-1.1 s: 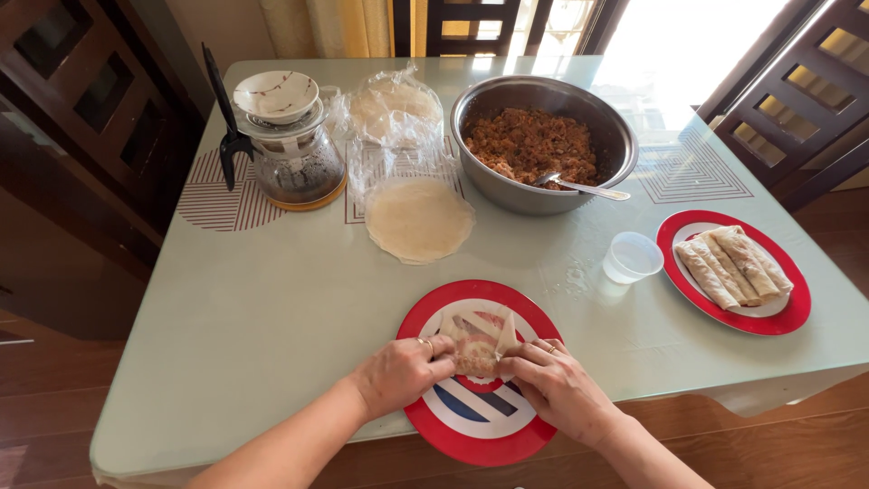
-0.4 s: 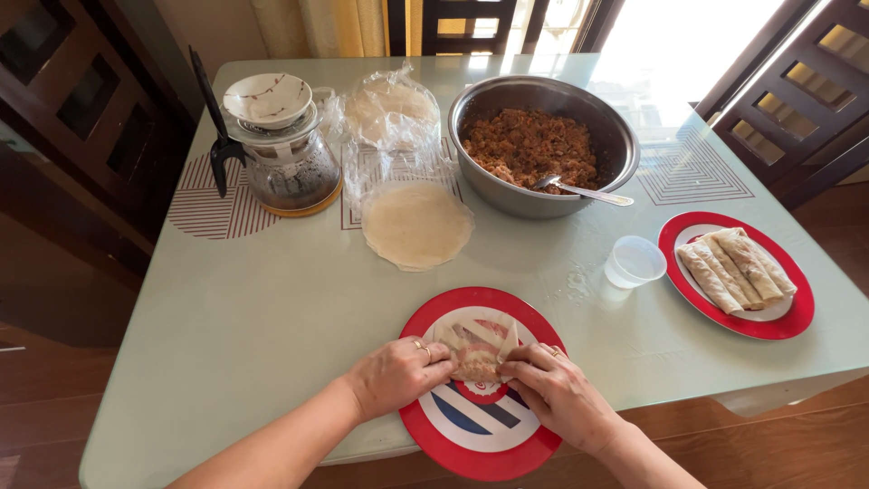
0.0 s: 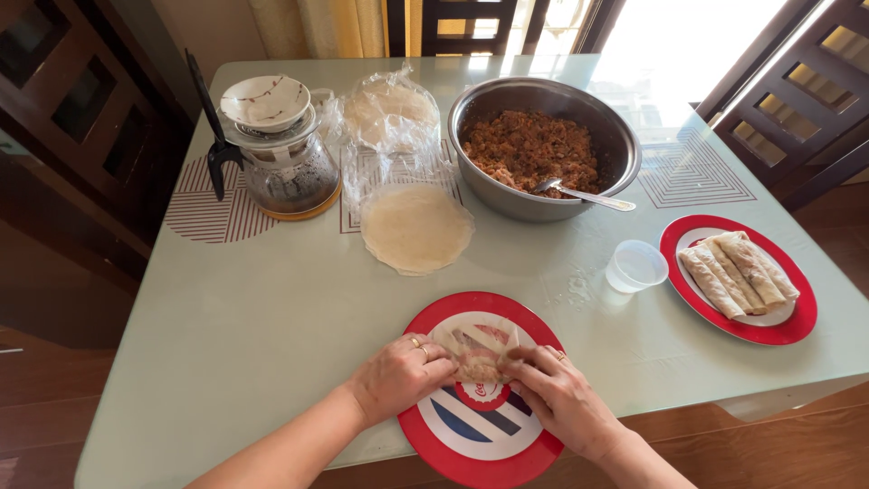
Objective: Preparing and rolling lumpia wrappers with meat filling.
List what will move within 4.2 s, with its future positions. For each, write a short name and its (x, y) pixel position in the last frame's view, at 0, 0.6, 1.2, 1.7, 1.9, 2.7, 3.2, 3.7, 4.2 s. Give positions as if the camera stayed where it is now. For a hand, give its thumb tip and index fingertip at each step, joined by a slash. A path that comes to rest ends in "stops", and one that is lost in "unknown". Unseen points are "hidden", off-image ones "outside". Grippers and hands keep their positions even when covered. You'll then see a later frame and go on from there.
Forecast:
meat-filled lumpia wrapper: (479, 363) (477, 362) (491, 351) (488, 351) (488, 349) (469, 348) (489, 351) (491, 352) (490, 366)
left hand: (448, 379)/(451, 367) (448, 362)/(441, 355) (467, 370)/(479, 341) (466, 372)/(474, 342) (461, 378)/(473, 345) (465, 375)/(464, 369) (460, 376)/(474, 352) (455, 374)/(469, 352) (443, 382)/(454, 366)
right hand: (515, 386)/(506, 367) (515, 371)/(510, 357) (522, 345)/(510, 332) (606, 263)/(613, 272) (585, 274)/(589, 261) (466, 351)/(457, 322) (612, 264)/(621, 263) (521, 360)/(517, 318) (535, 386)/(520, 361)

